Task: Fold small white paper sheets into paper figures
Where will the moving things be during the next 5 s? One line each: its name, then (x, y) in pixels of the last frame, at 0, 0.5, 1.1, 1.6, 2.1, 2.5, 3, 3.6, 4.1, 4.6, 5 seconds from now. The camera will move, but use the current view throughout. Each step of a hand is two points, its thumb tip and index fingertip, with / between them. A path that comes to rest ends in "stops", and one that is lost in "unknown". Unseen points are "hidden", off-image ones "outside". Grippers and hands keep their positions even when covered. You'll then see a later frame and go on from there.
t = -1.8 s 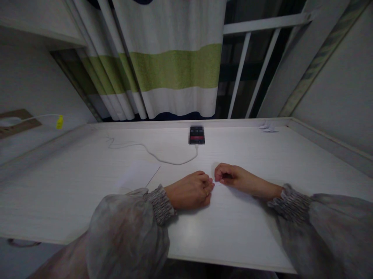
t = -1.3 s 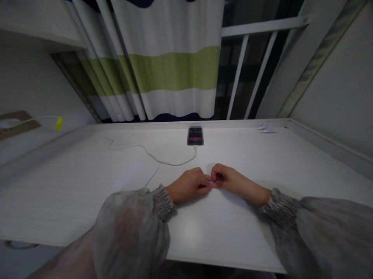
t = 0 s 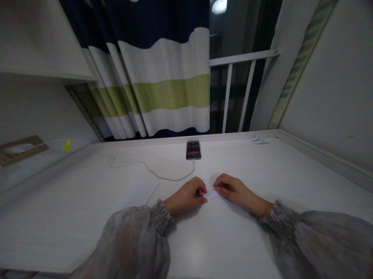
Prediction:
small folded white paper: (211, 195) (211, 194) (210, 174) (209, 174) (207, 172) (207, 171) (206, 171) (204, 173) (202, 172) (204, 172) (206, 170)
left hand: (205, 202)/(206, 195) (207, 198)/(209, 193) (211, 174)/(209, 176) (211, 174)/(209, 171) (212, 176)/(207, 176) (212, 175)/(209, 175) (212, 176)/(209, 176) (211, 175)/(208, 178) (206, 173)/(205, 178) (209, 171)/(207, 177) (211, 174)/(209, 176)
right hand: (217, 189)/(215, 190) (214, 197)/(211, 196) (212, 174)/(216, 167) (211, 171)/(209, 169) (213, 173)/(210, 172) (213, 173)/(210, 173) (213, 174)/(210, 174) (212, 175)/(210, 177) (210, 177)/(205, 178) (210, 175)/(205, 174) (211, 174)/(207, 174)

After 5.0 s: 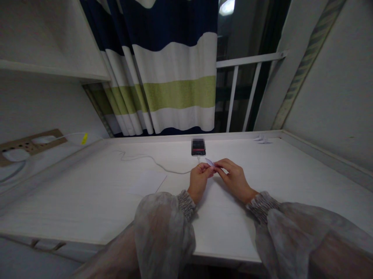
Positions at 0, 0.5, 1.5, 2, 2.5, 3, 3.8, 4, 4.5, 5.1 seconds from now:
small folded white paper: (210, 164) (211, 162) (213, 164) (213, 165) (213, 169) (213, 168) (214, 172) (215, 174) stops
left hand: (215, 167)/(213, 169) (213, 167)/(213, 167) (214, 166)/(210, 165) (215, 167)/(210, 166) (214, 167)/(209, 166) (214, 166)/(208, 160) (217, 166)/(216, 168) (216, 167)/(216, 169) (215, 167)/(214, 170) (213, 164)/(212, 167)

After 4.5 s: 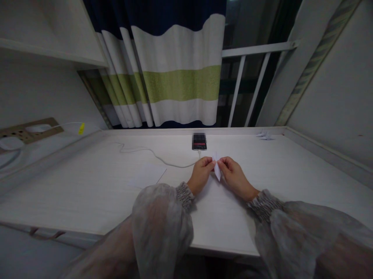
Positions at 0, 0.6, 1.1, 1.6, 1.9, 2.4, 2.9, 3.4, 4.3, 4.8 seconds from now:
left hand: (217, 162)/(217, 165) (216, 158)/(215, 161) (216, 160)/(213, 162) (215, 159)/(214, 160) (215, 158)/(213, 157) (219, 161)/(217, 164) (215, 156)/(215, 164) (204, 149)/(208, 155) (220, 164)/(216, 166) (216, 160)/(212, 160)
right hand: (217, 161)/(218, 165) (216, 161)/(217, 166) (213, 165)/(217, 167) (212, 167)/(218, 169) (212, 168)/(217, 169) (212, 168)/(217, 170) (210, 169)/(217, 171) (211, 172)/(217, 173) (216, 165)/(220, 166) (219, 163)/(217, 160)

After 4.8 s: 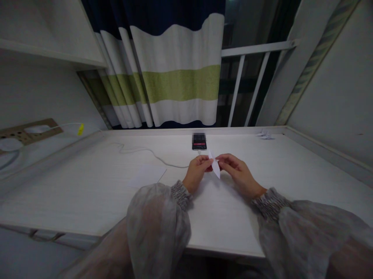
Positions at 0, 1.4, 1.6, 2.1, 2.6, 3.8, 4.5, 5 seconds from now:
small folded white paper: (215, 166) (218, 167) (218, 167) (218, 166) (218, 166) (218, 173) (219, 174) (220, 158)
left hand: (215, 160)/(211, 160) (218, 164)/(216, 163) (218, 164)/(215, 162) (218, 162)/(215, 162) (219, 161)/(212, 160) (217, 160)/(216, 166) (217, 159)/(215, 167) (216, 158)/(214, 162)
right hand: (219, 163)/(217, 160) (220, 165)/(219, 164) (220, 164)/(220, 163) (220, 163)/(221, 162) (218, 162)/(222, 162) (214, 171)/(216, 173) (213, 171)/(215, 174) (221, 163)/(222, 166)

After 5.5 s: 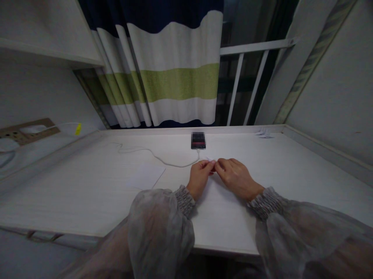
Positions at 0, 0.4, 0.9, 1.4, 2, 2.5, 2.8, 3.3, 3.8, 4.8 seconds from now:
small folded white paper: (212, 161) (214, 166) (216, 169) (218, 164) (218, 160) (216, 161) (216, 163) (216, 164) (216, 166) (218, 164)
left hand: (217, 162)/(217, 168) (213, 157)/(213, 162) (218, 163)/(220, 164) (219, 164)/(215, 163) (221, 166)/(216, 166) (220, 165)/(212, 163) (220, 165)/(211, 164) (221, 163)/(217, 165) (222, 165)/(219, 171) (223, 166)/(220, 169)
right hand: (217, 168)/(215, 167) (219, 174)/(211, 159) (221, 171)/(215, 170) (222, 167)/(218, 168) (219, 166)/(222, 164) (217, 167)/(223, 169) (216, 168)/(224, 171) (216, 171)/(220, 167) (215, 171)/(220, 170) (218, 167)/(224, 173)

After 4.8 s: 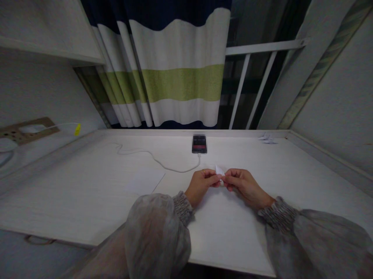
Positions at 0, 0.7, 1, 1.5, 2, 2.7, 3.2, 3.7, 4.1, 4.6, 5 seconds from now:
small folded white paper: (220, 174) (215, 168) (217, 169) (216, 170) (218, 171) stops
left hand: (225, 176)/(222, 179) (218, 170)/(214, 174) (222, 176)/(219, 173) (223, 175)/(218, 175) (220, 174)/(216, 174) (219, 175)/(217, 175) (219, 173)/(217, 173) (221, 173)/(216, 172) (223, 176)/(219, 168) (223, 175)/(219, 173) (223, 175)/(221, 170)
right hand: (219, 177)/(226, 183) (220, 174)/(215, 173) (223, 171)/(219, 172) (222, 174)/(221, 176) stops

